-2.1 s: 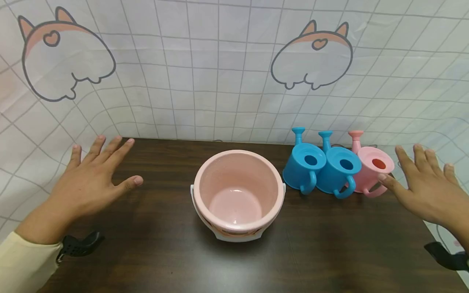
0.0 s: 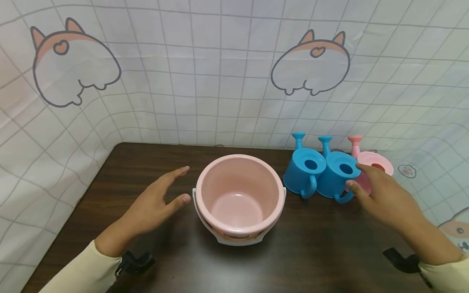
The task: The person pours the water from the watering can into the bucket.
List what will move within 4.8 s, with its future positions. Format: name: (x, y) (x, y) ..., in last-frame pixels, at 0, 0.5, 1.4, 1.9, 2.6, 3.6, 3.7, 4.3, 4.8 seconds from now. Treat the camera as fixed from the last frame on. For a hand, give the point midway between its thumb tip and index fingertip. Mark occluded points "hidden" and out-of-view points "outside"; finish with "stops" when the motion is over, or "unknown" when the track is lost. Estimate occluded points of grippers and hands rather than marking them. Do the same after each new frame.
left hand: (191, 181) (201, 186) (205, 187) stops
right hand: (345, 174) (337, 176) (323, 180) (315, 182) (307, 186) (305, 187) (305, 186) (313, 184) (321, 180)

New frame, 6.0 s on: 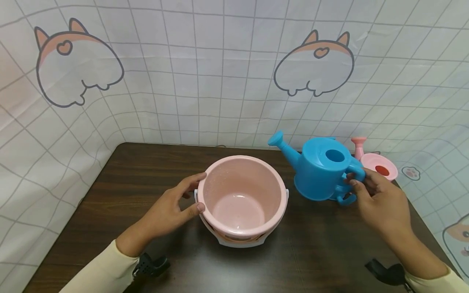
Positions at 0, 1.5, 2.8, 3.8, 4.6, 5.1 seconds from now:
blue watering can: (322, 168) (313, 178) (305, 174) (301, 172) stops
right hand: (349, 173) (346, 169) (338, 160) (331, 156) stops

